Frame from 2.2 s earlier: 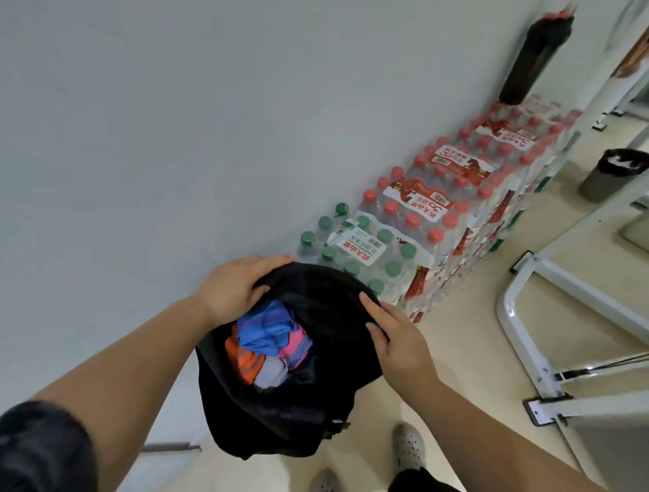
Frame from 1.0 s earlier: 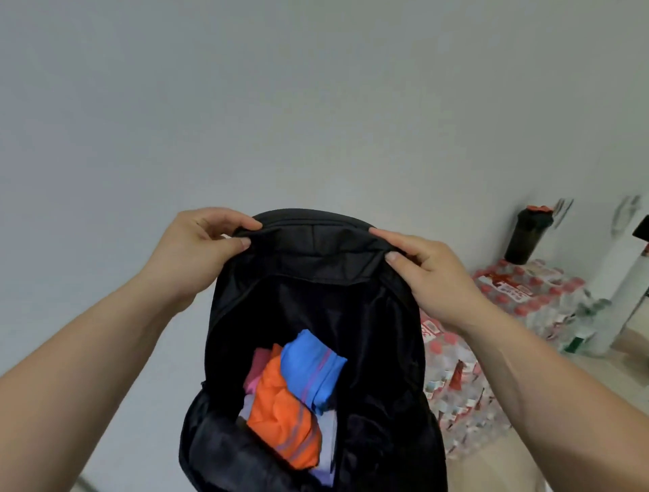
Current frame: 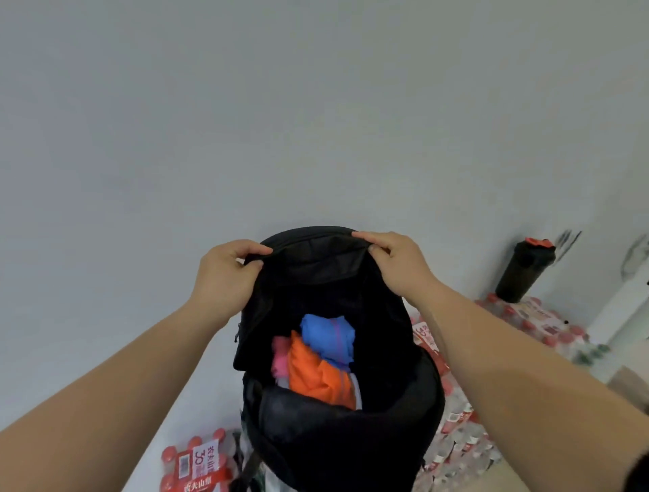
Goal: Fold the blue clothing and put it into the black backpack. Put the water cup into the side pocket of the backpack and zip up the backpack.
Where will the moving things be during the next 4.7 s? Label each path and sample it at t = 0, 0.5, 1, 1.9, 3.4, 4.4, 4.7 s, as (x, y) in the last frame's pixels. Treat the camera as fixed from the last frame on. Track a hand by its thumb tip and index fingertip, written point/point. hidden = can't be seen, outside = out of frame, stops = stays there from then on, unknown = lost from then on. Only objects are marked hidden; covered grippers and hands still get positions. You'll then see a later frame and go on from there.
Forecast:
black backpack: (337, 365) (362, 332) (370, 344) (373, 321) (464, 259) (366, 328) (399, 326)
black water cup with orange cap: (524, 270) (524, 270) (524, 270) (524, 270) (521, 244) (410, 262) (418, 258)
left hand: (256, 262)/(272, 252) (285, 244)/(299, 234) (249, 315)/(254, 301) (427, 261)/(423, 249) (528, 255)/(531, 221) (423, 276)/(415, 233) (427, 267)/(422, 226)
right hand: (372, 249)/(351, 236) (381, 227)/(362, 217) (357, 279)/(354, 247) (435, 280)/(432, 261) (528, 249)/(527, 216) (401, 320)/(396, 318) (416, 302)/(413, 297)

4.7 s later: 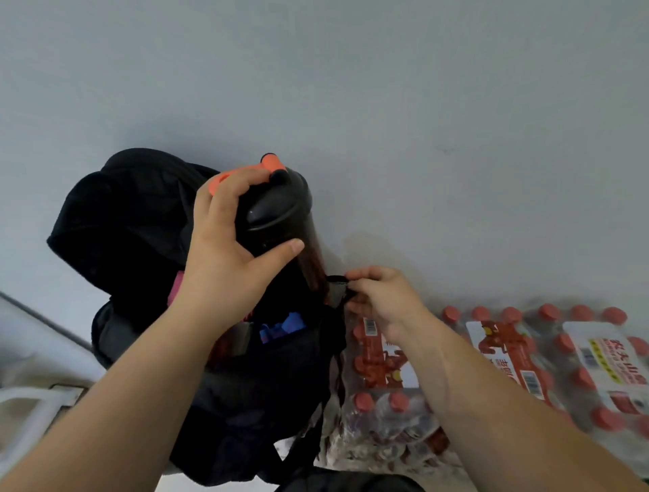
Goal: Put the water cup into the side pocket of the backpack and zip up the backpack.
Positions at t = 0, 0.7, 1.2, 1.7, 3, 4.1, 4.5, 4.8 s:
black backpack: (203, 320) (238, 322) (236, 320) (225, 314) (235, 332) (241, 333) (250, 331) (238, 327)
black water cup with orange cap: (284, 228) (341, 232) (322, 249) (325, 239) (324, 265) (345, 264) (348, 262) (340, 270)
left hand: (295, 246)/(267, 176) (342, 243)/(314, 187) (325, 268)/(288, 213) (335, 245)/(303, 201) (324, 295)/(315, 248) (348, 285)/(341, 245) (356, 284)/(352, 233) (279, 281)/(280, 249)
right hand: (351, 287)/(345, 280) (361, 290)/(367, 284) (360, 287)/(365, 282) (360, 283)/(366, 278) (357, 284)/(363, 279) (366, 274)/(373, 269) (371, 271)/(368, 267) (340, 248)/(349, 236)

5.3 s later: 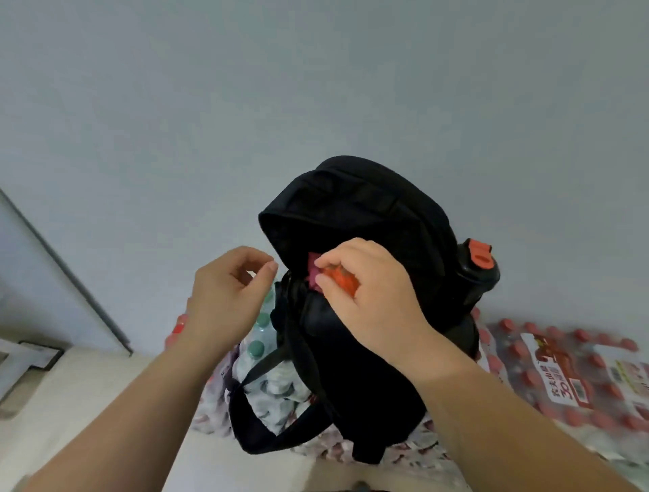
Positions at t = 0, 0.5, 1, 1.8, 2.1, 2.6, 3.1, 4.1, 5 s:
black backpack: (367, 299) (372, 306) (385, 306) (391, 304) (383, 305) (383, 307) (376, 313) (373, 295) (384, 281)
left hand: (272, 261)/(277, 265) (285, 279)/(286, 288) (277, 275)/(277, 285) (311, 284)/(314, 277) (295, 280)/(294, 277) (307, 275)/(314, 266) (288, 263)/(291, 259) (285, 244)/(285, 245) (354, 245)/(352, 247)
right hand: (321, 277)/(319, 267) (256, 223)/(253, 216) (275, 285)/(273, 267) (306, 265)/(324, 274) (313, 265)/(330, 265) (312, 252)/(333, 265) (313, 265)/(337, 280) (348, 246)/(370, 268) (490, 242)/(498, 268)

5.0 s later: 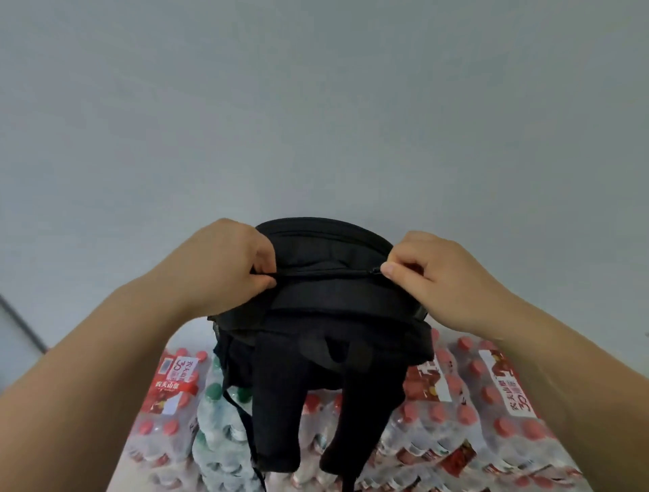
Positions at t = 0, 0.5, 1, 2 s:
black backpack: (322, 309) (368, 330) (374, 335) (333, 350)
left hand: (274, 277)/(270, 279) (383, 293)/(366, 292) (424, 302)/(400, 294) (423, 348)/(399, 338)
right hand: (384, 264)/(397, 286) (403, 286)/(417, 305) (426, 300)/(432, 320) (433, 313)/(436, 336)

